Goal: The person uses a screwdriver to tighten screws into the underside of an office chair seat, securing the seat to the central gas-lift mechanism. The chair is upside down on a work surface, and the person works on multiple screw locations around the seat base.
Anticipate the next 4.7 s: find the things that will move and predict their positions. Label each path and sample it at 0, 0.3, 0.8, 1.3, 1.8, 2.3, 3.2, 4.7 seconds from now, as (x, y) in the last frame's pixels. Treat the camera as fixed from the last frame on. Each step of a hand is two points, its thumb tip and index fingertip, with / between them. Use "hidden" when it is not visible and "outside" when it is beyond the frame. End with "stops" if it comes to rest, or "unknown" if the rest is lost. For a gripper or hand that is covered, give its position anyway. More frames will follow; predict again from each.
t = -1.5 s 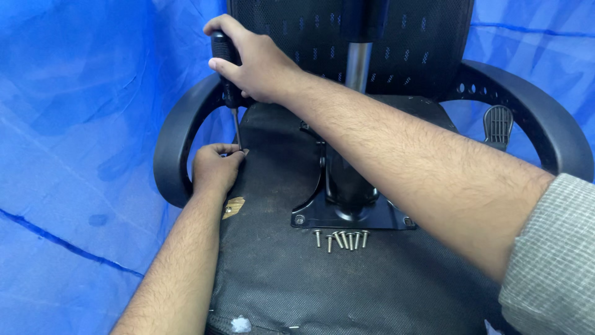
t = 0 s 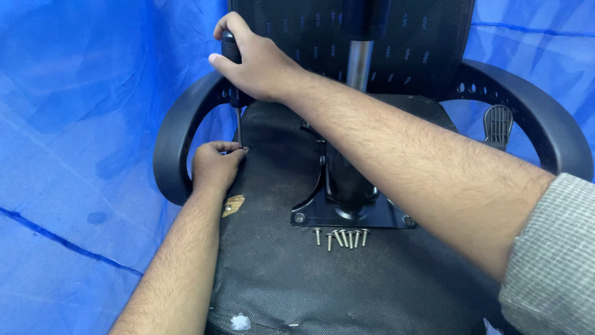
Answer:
right hand: (212, 59)/(218, 31) (214, 58)/(214, 27) (210, 57)/(210, 21) (221, 57)/(219, 33) (220, 60)/(220, 33) (223, 50)/(222, 22) (217, 55)/(212, 25) (209, 55)/(203, 17)

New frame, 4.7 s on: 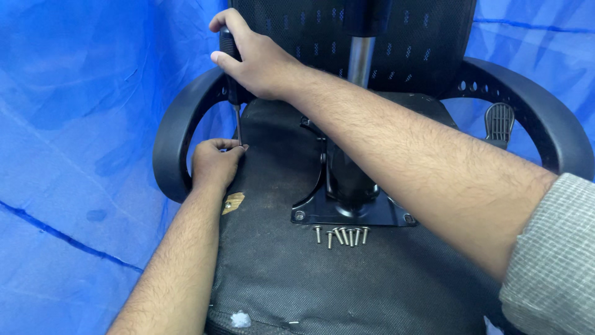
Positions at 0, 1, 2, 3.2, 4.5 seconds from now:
right hand: (210, 52)/(204, 14) (225, 56)/(218, 24) (219, 50)/(222, 26) (218, 53)/(214, 24) (221, 53)/(222, 29)

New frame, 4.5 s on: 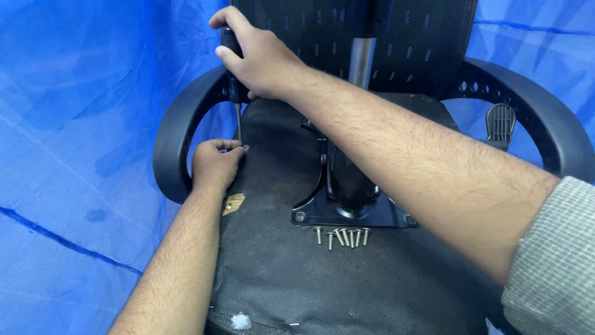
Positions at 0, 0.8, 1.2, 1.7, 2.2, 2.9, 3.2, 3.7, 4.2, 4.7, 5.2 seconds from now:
black-handled screwdriver: (235, 87) (236, 89) (237, 90) (238, 89) (230, 89) (230, 88) (238, 91) (275, 51) (268, 88) (288, 82) (448, 137)
left hand: (245, 149)/(239, 147) (245, 149)/(239, 147) (246, 149)/(239, 147) (245, 149)/(239, 147) (244, 150)/(238, 148) (244, 151)/(237, 148) (244, 150)/(236, 145) (246, 150)/(240, 138) (246, 142)/(245, 142) (250, 147)/(249, 146) (255, 153)/(254, 152)
right hand: (223, 54)/(223, 30) (223, 53)/(215, 29) (223, 54)/(216, 28) (223, 50)/(215, 26) (221, 59)/(204, 30) (203, 63)/(216, 34) (210, 55)/(245, 38) outside (240, 34)/(265, 47) outside/(262, 24) (564, 18)/(492, 57)

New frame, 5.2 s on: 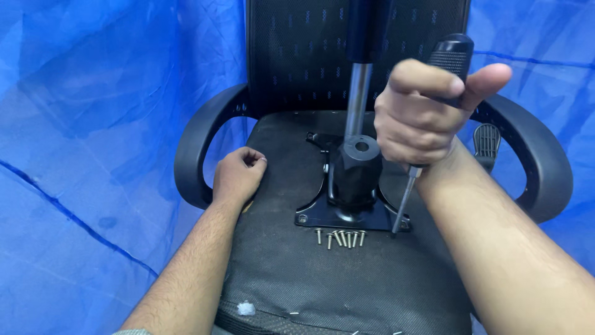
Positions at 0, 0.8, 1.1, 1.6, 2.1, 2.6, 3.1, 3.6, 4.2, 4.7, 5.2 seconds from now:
black-handled screwdriver: (424, 144) (471, 157) (516, 129) (556, 202) (573, 203) (582, 224) outside outside outside outside (585, 232)
silver screw: (362, 239) hidden hidden hidden (469, 267) (495, 281) (485, 286) (510, 298) (508, 297) (509, 296) (502, 297)
left hand: (262, 162)/(260, 161) (386, 250)/(378, 227) (397, 266)/(387, 247) (397, 260)/(394, 249) (486, 280)/(472, 264) (510, 292)/(497, 278) (499, 300)/(494, 286) (505, 305)/(494, 290) (503, 302)/(493, 287) (507, 305)/(498, 282) (497, 309)/(483, 286)
right hand: (504, 53)/(454, 81) (521, 72)/(513, 92) (584, 40)/(541, 76) outside/(581, 142) outside outside outside outside outside outside outside

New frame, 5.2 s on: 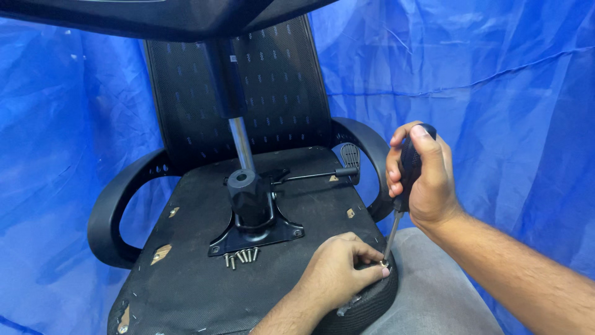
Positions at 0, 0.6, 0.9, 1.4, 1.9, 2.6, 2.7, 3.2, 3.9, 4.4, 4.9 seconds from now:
black-handled screwdriver: (403, 195) (394, 203) (401, 194) (405, 196) (404, 196) (397, 200) (394, 201) (400, 196) (391, 194) (396, 177) (384, 189)
silver screw: (385, 264) (388, 262) (387, 262) (388, 262) (388, 262) (389, 262) (389, 263) (389, 263) (381, 259) (373, 242) (369, 246)
left hand: (387, 276)/(381, 261) (390, 273)/(379, 263) (388, 271)/(377, 263) (388, 272)/(381, 263) (389, 272)/(380, 262) (390, 272)/(381, 260) (390, 273)/(380, 262) (390, 272)/(380, 261) (385, 272)/(378, 259) (382, 258)/(378, 249) (378, 260)/(374, 253)
right hand: (419, 128)/(397, 143) (374, 150)/(384, 148) (388, 137)/(398, 136) (389, 138)/(394, 136) (386, 141)/(393, 139) (385, 153)/(405, 138) (377, 154)/(402, 141) (400, 146)/(407, 133) (394, 143)/(389, 134) (402, 128)/(410, 118) (387, 145)/(385, 139)

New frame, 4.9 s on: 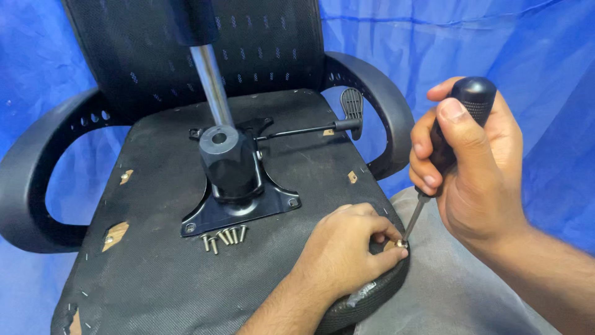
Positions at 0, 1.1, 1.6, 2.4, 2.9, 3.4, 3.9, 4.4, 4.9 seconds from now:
right hand: (452, 104)/(439, 95) (495, 97)/(462, 97) (476, 102)/(459, 93) (439, 121)/(454, 98) (446, 110)/(454, 99) (445, 112)/(451, 98) (452, 112)/(454, 105) (466, 112)/(449, 106) (457, 113)/(449, 103)

